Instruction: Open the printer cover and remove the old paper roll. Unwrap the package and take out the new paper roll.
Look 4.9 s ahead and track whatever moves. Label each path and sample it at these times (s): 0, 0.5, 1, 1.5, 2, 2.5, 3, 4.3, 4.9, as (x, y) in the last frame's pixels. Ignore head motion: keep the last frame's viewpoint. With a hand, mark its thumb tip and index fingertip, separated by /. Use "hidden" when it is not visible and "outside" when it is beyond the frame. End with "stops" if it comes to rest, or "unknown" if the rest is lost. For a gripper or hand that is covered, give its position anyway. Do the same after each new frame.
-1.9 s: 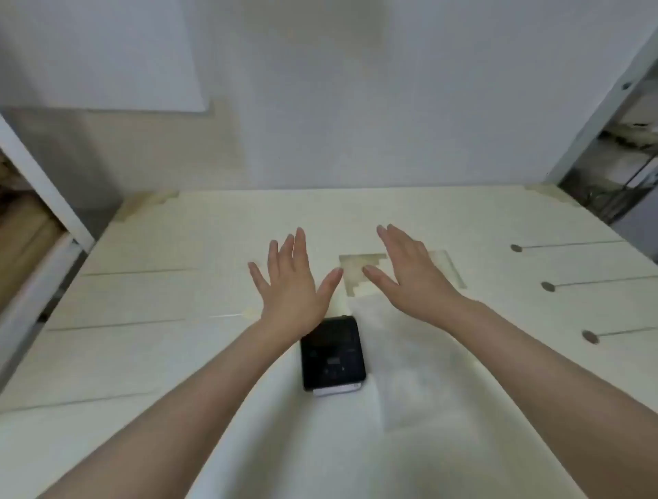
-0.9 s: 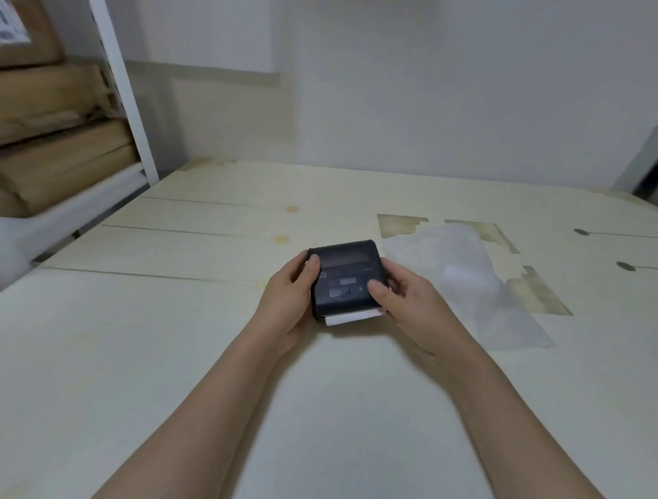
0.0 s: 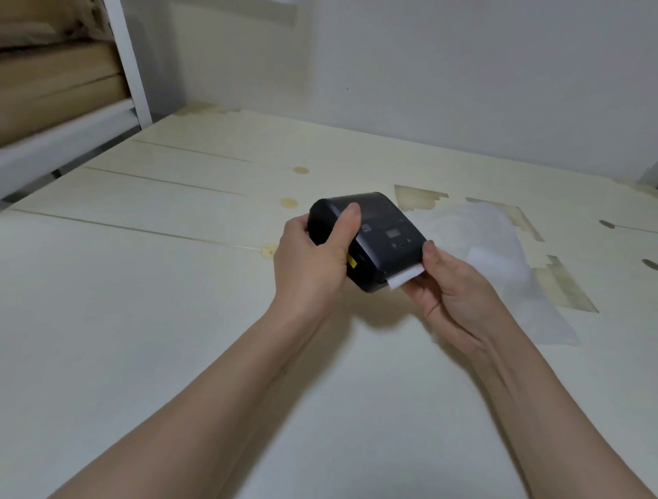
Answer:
black portable printer: (370, 239) (368, 251) (365, 265) (365, 250) (355, 231) (347, 227) (350, 235) stops
old white paper remnant: (405, 277) (393, 295) (383, 308) (376, 284) (365, 273) (393, 261) (597, 297) hidden outside
translucent white wrapping bag: (493, 268) (493, 268) (493, 268) (493, 268) (493, 268) (493, 268) (493, 268) (520, 259) (524, 281)
left hand: (359, 203)/(339, 214) (353, 230)/(349, 230) (362, 279)/(340, 220) (359, 237)/(336, 203) (332, 145)/(324, 208) (330, 175)/(289, 176) (526, 337)/(520, 300) (522, 286)/(509, 288) (484, 265)/(466, 250)
right hand: (426, 243)/(391, 237) (414, 264)/(400, 249) (404, 275)/(396, 265) (399, 295)/(396, 263) (385, 292)/(393, 259) (413, 276)/(410, 253) (597, 311)/(597, 299) (567, 298)/(558, 301) outside/(644, 281)

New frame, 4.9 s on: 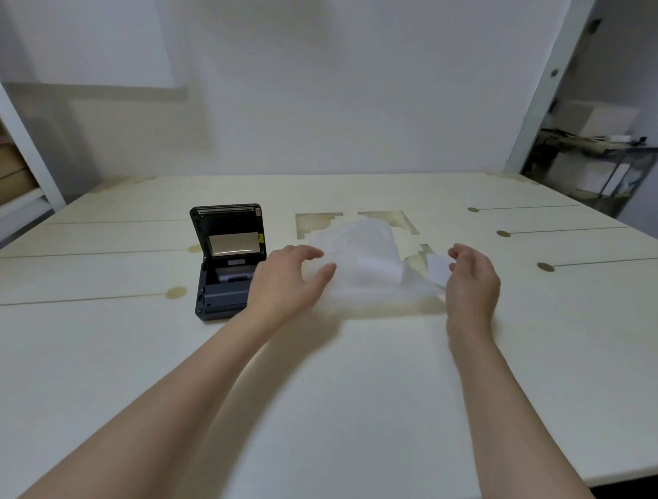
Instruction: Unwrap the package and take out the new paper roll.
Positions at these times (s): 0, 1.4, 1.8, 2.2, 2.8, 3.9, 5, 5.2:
translucent white wrapping bag: (365, 268) (358, 278) (345, 265) (343, 263) (331, 255) (313, 255) stops
new white paper roll: hidden (361, 288) (351, 297) (349, 297) (362, 280) (323, 266) (294, 255) (255, 245)
left hand: (330, 262)/(323, 254) (372, 272)/(364, 264) (353, 312)/(344, 279) (360, 304)/(341, 281) (323, 269)/(334, 281) (308, 266)/(306, 248) (278, 255)/(277, 233) (242, 247)/(237, 222)
right hand: (467, 253)/(449, 247) (378, 263)/(375, 265) (366, 285)/(378, 300) (355, 308)/(370, 291) (371, 290)/(377, 272) (386, 264)/(381, 267) (309, 261)/(310, 229) (271, 257)/(265, 225)

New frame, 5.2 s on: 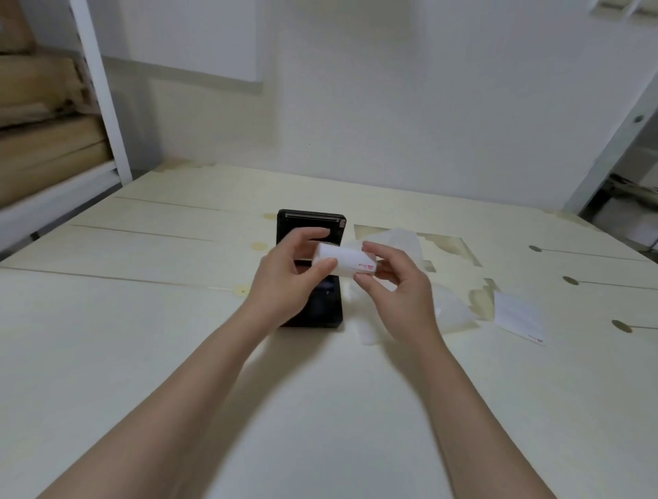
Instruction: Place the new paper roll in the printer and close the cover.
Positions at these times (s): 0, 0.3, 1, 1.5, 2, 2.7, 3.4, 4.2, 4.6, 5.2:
new white paper roll: (347, 260) (303, 264) (309, 279) (308, 279) (308, 280) (308, 285) (307, 294) (306, 301) stops
left hand: (333, 260)/(331, 233) (293, 261)/(285, 247) (297, 271)/(301, 264) (308, 337)/(302, 270) (304, 328)/(301, 264) (300, 336)/(296, 289) (286, 319)/(293, 314) (273, 336)/(281, 339) (292, 303)/(296, 286) (296, 307)/(251, 241)
right hand: (357, 274)/(362, 243) (320, 276)/(316, 257) (323, 278)/(316, 268) (326, 281)/(319, 277) (330, 276)/(323, 275) (329, 290)/(323, 291) (329, 316)/(323, 317) (328, 327)/(324, 329) (326, 325)/(324, 332) (338, 246)/(325, 236)

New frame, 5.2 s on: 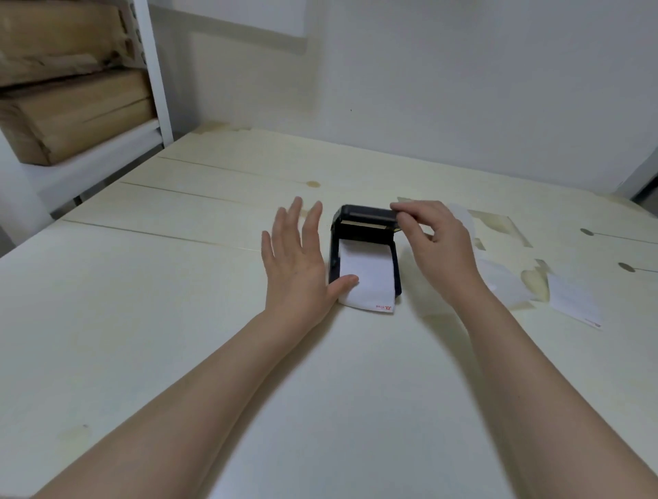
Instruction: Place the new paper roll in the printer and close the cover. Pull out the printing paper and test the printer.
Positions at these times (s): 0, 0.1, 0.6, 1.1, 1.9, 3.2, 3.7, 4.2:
black portable printer: (365, 239) (367, 243) (364, 257) (365, 256) (382, 220) (410, 264) (392, 278) (380, 277)
new white paper roll: (366, 274) (367, 275) (368, 294) (367, 295) (339, 216) (394, 216) (368, 239) (346, 235)
left hand: (356, 275)/(313, 205) (361, 281)/(312, 197) (344, 264)/(342, 235) (343, 267)/(325, 234) (359, 241)/(361, 242) (376, 232)/(376, 229) (347, 248)/(356, 261) (317, 234)/(321, 243)
right hand: (404, 215)/(390, 205) (400, 238)/(389, 226) (394, 266)/(384, 266) (387, 262)/(399, 230) (413, 239)/(395, 233) (475, 222)/(430, 229) (449, 229)/(411, 239) (435, 225)/(394, 240)

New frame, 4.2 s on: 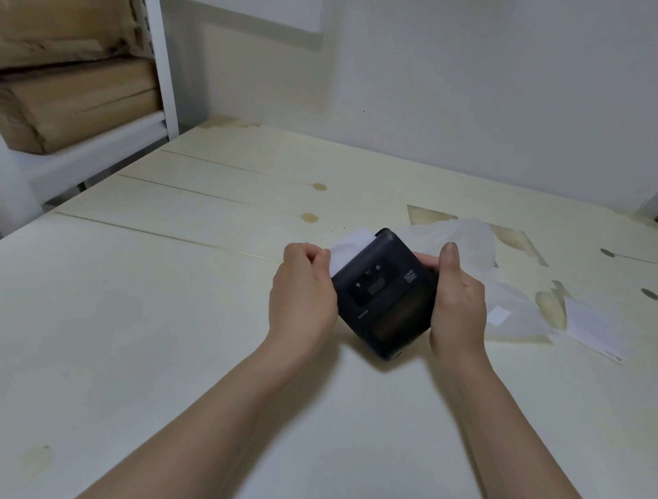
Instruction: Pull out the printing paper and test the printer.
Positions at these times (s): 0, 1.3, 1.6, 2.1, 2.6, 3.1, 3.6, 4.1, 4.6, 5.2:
black portable printer: (385, 294) (399, 284) (384, 273) (393, 277) (380, 281) (352, 259) (386, 273) (391, 266) (387, 259) (386, 260)
new white paper roll: (350, 247) (367, 223) (361, 216) (367, 223) (357, 222) (299, 244) (353, 318) (393, 322) (386, 317) (383, 317)
left hand: (318, 245)/(322, 254) (373, 262)/(364, 237) (360, 248)/(356, 218) (363, 264)/(361, 226) (347, 246)/(350, 231) (325, 234)/(327, 247) (359, 252)/(361, 238) (383, 284)/(350, 256) (374, 277)/(348, 234) (372, 275)/(348, 234)
right hand: (449, 242)/(402, 257) (482, 248)/(426, 275) (445, 230)/(396, 255) (448, 242)/(406, 256) (442, 245)/(417, 281) (381, 257)/(374, 259) (443, 239)/(408, 249) (431, 244)/(399, 246) stops

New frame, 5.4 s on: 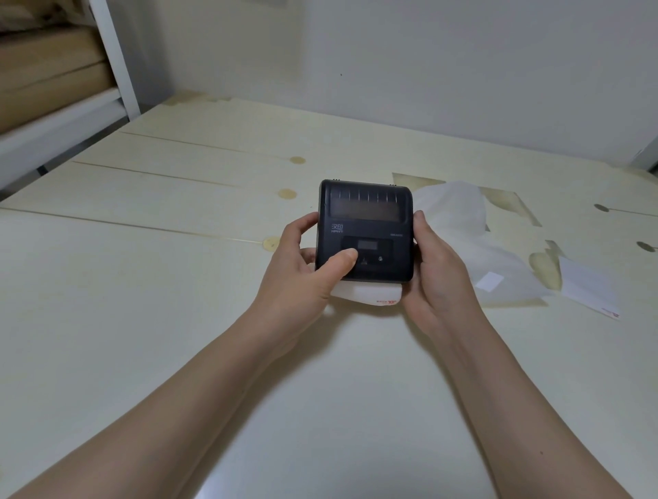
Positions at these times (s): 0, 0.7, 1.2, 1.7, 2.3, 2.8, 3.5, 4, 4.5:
black portable printer: (365, 230) (363, 232) (363, 232) (363, 224) (365, 217) (365, 216) (367, 213) stops
new white paper roll: (367, 292) (366, 292) (365, 292) (359, 284) stops
left hand: (351, 248)/(323, 206) (350, 247)/(322, 207) (349, 248)/(325, 207) (349, 247)/(325, 198) (350, 248)/(324, 193) (349, 246)/(324, 191) (324, 212)/(332, 198) (327, 204)/(360, 203) (332, 206)/(358, 205)
right hand: (413, 212)/(376, 213) (411, 214)/(375, 216) (412, 213)/(376, 215) (375, 254)/(372, 200) (375, 254)/(378, 196) (374, 254)/(378, 193) (412, 209)/(377, 199) (417, 208)/(384, 198) (412, 210)/(383, 200)

